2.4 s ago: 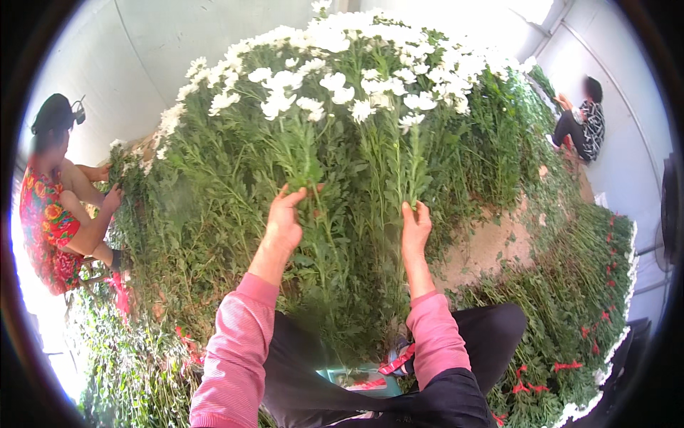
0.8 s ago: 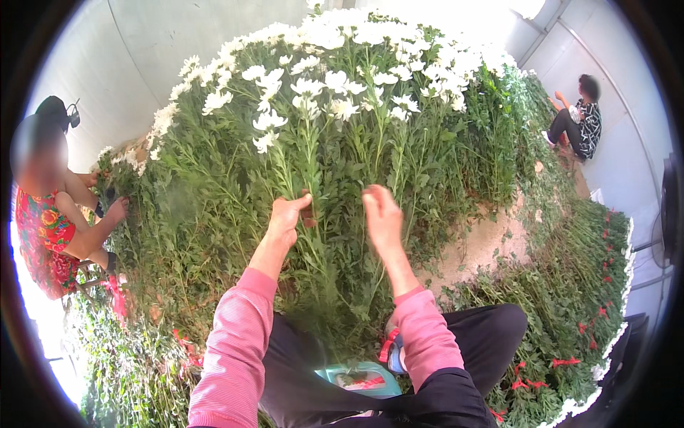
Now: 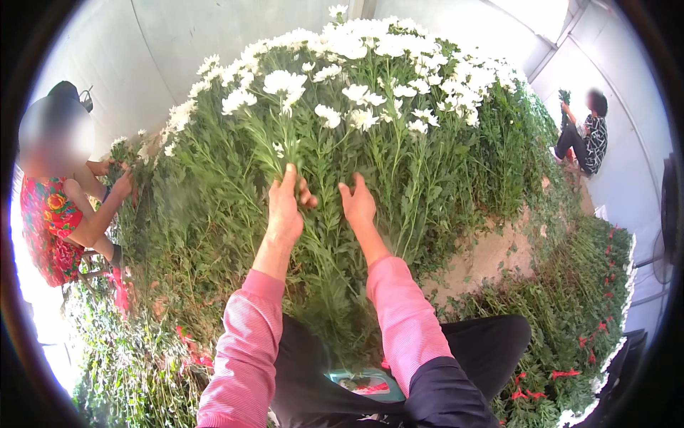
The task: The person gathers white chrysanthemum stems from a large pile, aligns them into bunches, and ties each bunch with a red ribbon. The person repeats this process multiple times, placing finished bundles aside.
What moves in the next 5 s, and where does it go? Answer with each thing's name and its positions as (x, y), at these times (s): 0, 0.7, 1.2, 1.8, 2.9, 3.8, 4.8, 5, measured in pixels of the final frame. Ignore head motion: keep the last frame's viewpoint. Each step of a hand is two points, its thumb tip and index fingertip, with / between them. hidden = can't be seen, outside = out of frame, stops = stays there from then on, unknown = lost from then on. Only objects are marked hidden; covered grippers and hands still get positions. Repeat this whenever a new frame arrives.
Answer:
bunch of white chrysanthemums: (296, 184) (292, 186) (287, 192) (294, 199) (308, 191) (240, 235) (257, 212) (261, 201)
left hand: (291, 170)/(297, 176) (293, 177)/(297, 176) (292, 187)/(277, 187) (308, 200)/(303, 191) (312, 190)/(316, 187) (252, 226)/(250, 222) (268, 209)/(270, 208) (267, 196)/(276, 197)
right hand: (344, 185)/(351, 181) (351, 195)/(348, 194) (340, 211)/(347, 202) (344, 205)/(354, 197) (325, 201)/(327, 191) (326, 225)/(330, 221) (384, 101)/(354, 135) (392, 91)/(356, 140)

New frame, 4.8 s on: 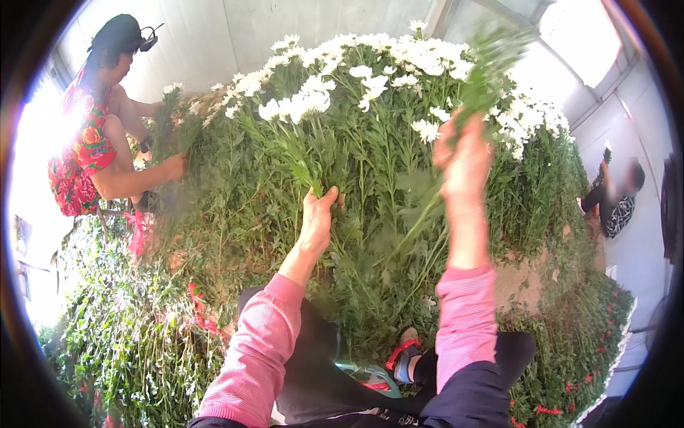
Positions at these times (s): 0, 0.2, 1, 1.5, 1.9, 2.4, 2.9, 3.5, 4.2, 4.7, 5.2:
bunch of white chrysanthemums: (321, 187) (326, 178) (337, 199) (354, 188) (368, 179) (360, 187) (369, 191) (301, 191) (280, 213) (336, 195) (337, 193)
left hand: (333, 186)/(334, 186) (335, 174)/(341, 178) (356, 190)/(355, 198) (370, 179)/(364, 190) (373, 163)/(379, 181) (381, 180)/(370, 182) (381, 181)/(374, 185) (304, 165)/(308, 174) (267, 183)/(273, 193) (339, 174)/(339, 186) (346, 174)/(346, 182)
right hand: (473, 118)/(438, 139) (499, 113)/(461, 141) (349, 241)/(358, 245) (449, 219)/(454, 216) (409, 244)/(414, 231) (398, 248)/(403, 234) (392, 248)/(394, 237) (447, 212)/(442, 207) (494, 191)/(498, 184) (447, 211)/(474, 197) (483, 195)/(496, 181)

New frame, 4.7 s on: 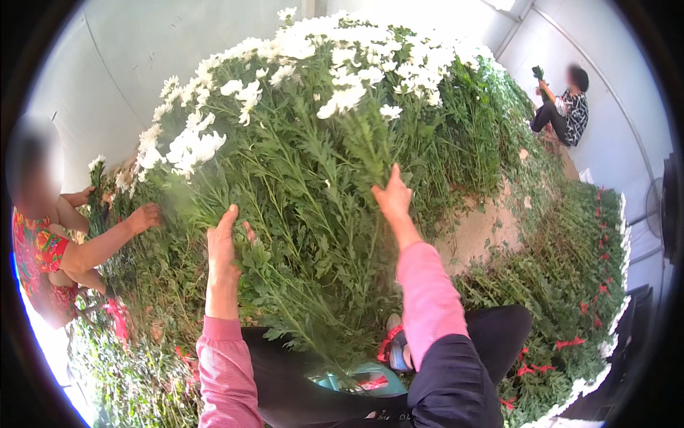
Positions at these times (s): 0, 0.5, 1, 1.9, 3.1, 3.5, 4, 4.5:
bunch of white chrysanthemums: (237, 227) (239, 223) (220, 235) (214, 236) (205, 249) (215, 238) (230, 230) (197, 258)
left hand: (231, 206)/(237, 217) (239, 203)/(246, 209) (215, 212)/(228, 225) (209, 213)/(222, 225) (202, 225)/(216, 235) (194, 218)/(224, 224) (206, 223)/(232, 220) (196, 238)/(201, 244)
right hand: (373, 188)/(397, 164) (403, 159)/(412, 139) (305, 214)/(307, 200) (340, 189)/(341, 184) (315, 234)/(327, 226) (303, 232)/(304, 225) (251, 256)/(255, 243) (252, 233)/(257, 229)

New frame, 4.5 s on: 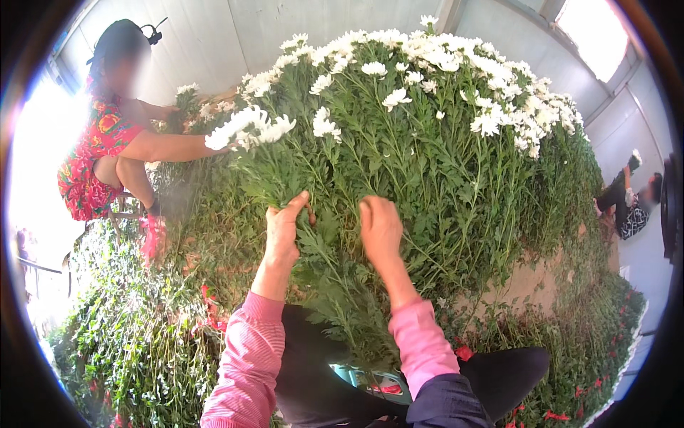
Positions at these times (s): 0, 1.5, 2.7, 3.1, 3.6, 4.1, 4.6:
bunch of white chrysanthemums: (297, 212) (289, 212) (327, 186) (546, 24) (491, 305) (373, 339) (399, 356)
left hand: (306, 192)/(307, 200) (297, 200)/(297, 199) (337, 160)/(343, 156) (567, 52)/outside (496, 311)/(532, 248) (342, 358)/(360, 342) (336, 358)/(364, 337)
right hand: (356, 209)/(361, 208) (344, 231)/(345, 218) (395, 278)/(403, 242) (576, 353)/(579, 307) (544, 389)/(549, 342) (530, 397)/(540, 346) (457, 387)/(478, 350)

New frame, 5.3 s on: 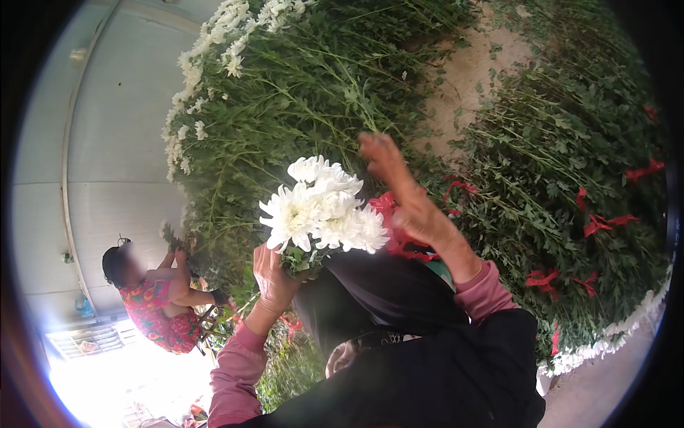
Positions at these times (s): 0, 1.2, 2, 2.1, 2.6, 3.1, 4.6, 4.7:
bunch of white chrysanthemums: (305, 241) (271, 229) (259, 235) (226, 234) (240, 239) (218, 225) (304, 225) (308, 226)
red ribbon: hidden hidden hidden hidden (454, 201) (319, 169) (279, 215) (279, 214)
left hand: (304, 267)/(286, 236) (293, 254)/(278, 215) (269, 274)/(256, 262) (257, 275)/(246, 269) (264, 273)/(261, 275) (233, 255)/(246, 241) (307, 221)/(306, 209) (311, 223)/(306, 212)
right hand: (374, 228)/(371, 134) (274, 248)/(267, 215) (312, 204)/(303, 173) (332, 184)/(321, 156) (455, 192)/(455, 189) (327, 126)/(331, 118) (268, 187)/(289, 192) (286, 216)/(300, 197)

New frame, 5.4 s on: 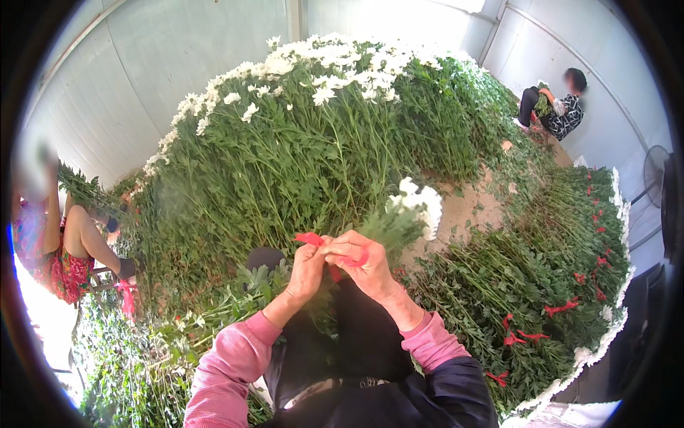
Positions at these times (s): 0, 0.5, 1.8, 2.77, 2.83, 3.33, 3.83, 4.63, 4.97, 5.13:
bunch of white chrysanthemums: (326, 270) (320, 267) (332, 273) (328, 273) (326, 272) (334, 277) (334, 274) (333, 263) (408, 228) (503, 183)
red ribbon: (326, 248) (309, 237) (332, 271) (333, 268) (331, 266) (340, 279) (331, 268) (298, 281) (342, 240) (486, 161)
left hand: (325, 238)/(335, 245) (322, 240)/(329, 250) (299, 271)/(294, 264) (336, 272)/(338, 268) (335, 269)/(338, 267) (326, 275)/(333, 271) (332, 260)/(331, 253) (264, 331)/(255, 288) (237, 237)/(242, 206) (294, 205)/(315, 166)
right hand: (334, 252)/(330, 247) (332, 262)/(334, 249) (369, 282)/(362, 274) (345, 269)/(347, 258) (344, 271)/(348, 260) (362, 247)/(358, 245) (342, 263)/(339, 254) (338, 292)/(338, 259) (407, 232)/(403, 221) (531, 198)/(526, 180)

